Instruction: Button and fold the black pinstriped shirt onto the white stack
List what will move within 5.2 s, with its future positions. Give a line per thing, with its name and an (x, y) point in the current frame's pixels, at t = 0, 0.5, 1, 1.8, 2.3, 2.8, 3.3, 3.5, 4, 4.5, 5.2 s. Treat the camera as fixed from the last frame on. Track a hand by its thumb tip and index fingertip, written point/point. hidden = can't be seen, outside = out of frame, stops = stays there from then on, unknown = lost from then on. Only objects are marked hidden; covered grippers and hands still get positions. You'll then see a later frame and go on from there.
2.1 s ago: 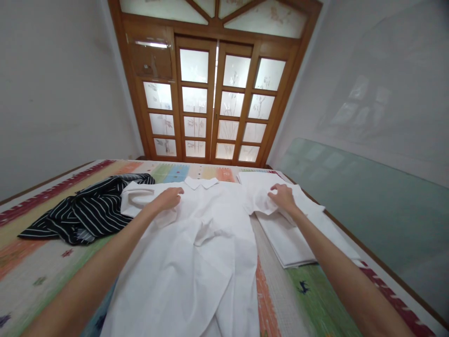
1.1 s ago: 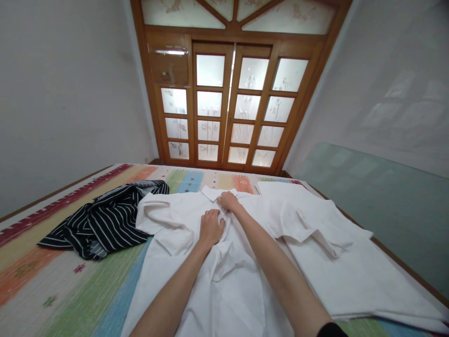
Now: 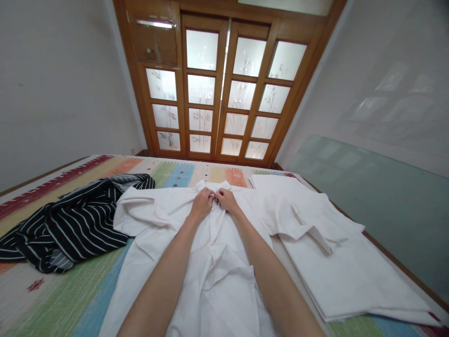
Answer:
white short-sleeved shirt: (210, 256) (213, 259) (210, 259) (208, 265) (204, 273) (204, 274) (204, 275) stops
left hand: (212, 197)/(215, 196) (216, 196)/(216, 197) (203, 187)/(203, 186) (211, 217)/(209, 217) (210, 218)/(212, 220) (209, 215)/(210, 215) stops
right hand: (217, 194)/(216, 199) (222, 192)/(221, 197) (223, 191)/(221, 195) (219, 195)/(218, 194) (212, 213)/(214, 221) (215, 215)/(214, 218) (215, 210)/(214, 218) (213, 211)/(214, 218) stops

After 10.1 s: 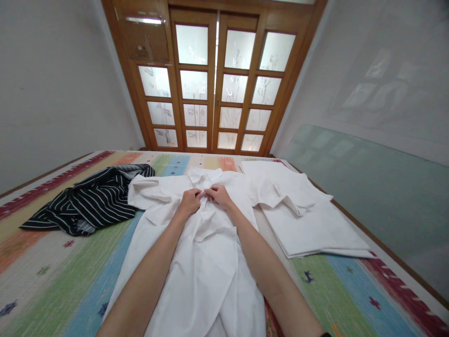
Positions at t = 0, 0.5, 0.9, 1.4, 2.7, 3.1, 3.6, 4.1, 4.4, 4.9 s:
left hand: (203, 194)/(204, 197) (201, 193)/(205, 192) (203, 194)/(204, 196) (202, 195)/(203, 194) (205, 193)/(202, 191) (205, 194)/(203, 192) (201, 191)/(202, 191) stops

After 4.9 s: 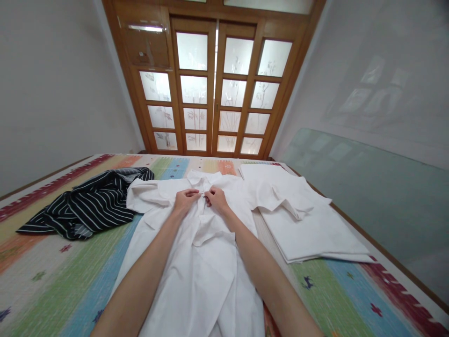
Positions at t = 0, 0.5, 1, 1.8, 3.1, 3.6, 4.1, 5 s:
white short-sleeved shirt: (196, 243) (196, 243) (196, 245) (195, 250) (195, 249) (195, 250) (195, 250) (193, 255)
left hand: (200, 195)/(198, 192) (185, 198)/(185, 198) (192, 216)/(198, 218) (201, 212)/(204, 214) (201, 211)/(203, 213) (200, 213)/(202, 213) (197, 208)/(196, 212) (182, 199)/(182, 196)
right hand: (206, 194)/(207, 197) (216, 185)/(217, 190) (196, 210)/(201, 213) (205, 209)/(205, 212) (203, 211)/(205, 214) (204, 211)/(204, 214) (213, 204)/(212, 207) (204, 214)/(207, 221)

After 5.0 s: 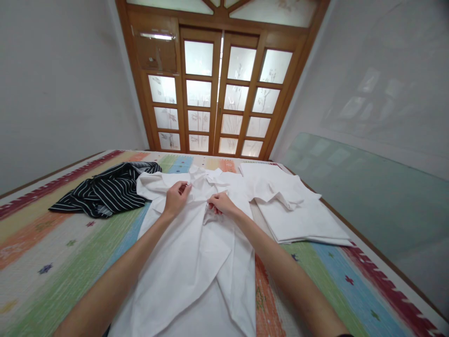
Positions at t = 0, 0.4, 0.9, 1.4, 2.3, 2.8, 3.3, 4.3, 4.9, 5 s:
left hand: (190, 186)/(189, 185) (206, 205)/(210, 202) (204, 204)/(206, 209) (205, 206)/(209, 207) (185, 199)/(187, 194) (209, 209)/(210, 205) (209, 211)/(208, 212) (211, 214)/(211, 215) (194, 208)/(190, 212) (178, 204)/(175, 207)
right hand: (207, 202)/(210, 207) (211, 201)/(212, 206) (209, 201)/(210, 205) (206, 204)/(208, 209) (233, 195)/(233, 199) (214, 206)/(214, 206) (214, 209)/(213, 214) (213, 212)/(214, 217) (241, 190)/(242, 196) (259, 184)/(260, 190)

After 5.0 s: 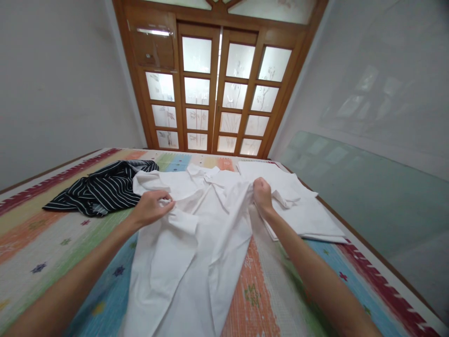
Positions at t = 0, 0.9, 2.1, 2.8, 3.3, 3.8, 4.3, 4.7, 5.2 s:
white short-sleeved shirt: (198, 232) (198, 226) (165, 211) (102, 149) (105, 178) stops
stack of folded white clothes: (287, 209) (287, 209) (287, 209) (287, 209) (287, 209) (284, 196) (291, 198) (284, 205) (273, 204)
right hand: (256, 182)/(257, 188) (242, 201)/(247, 194) (202, 193)/(197, 197) (215, 204)/(214, 210) (243, 204)/(240, 207) (258, 206)/(259, 207) (261, 188)/(260, 192) (245, 201)/(245, 204) (287, 203)/(287, 200)

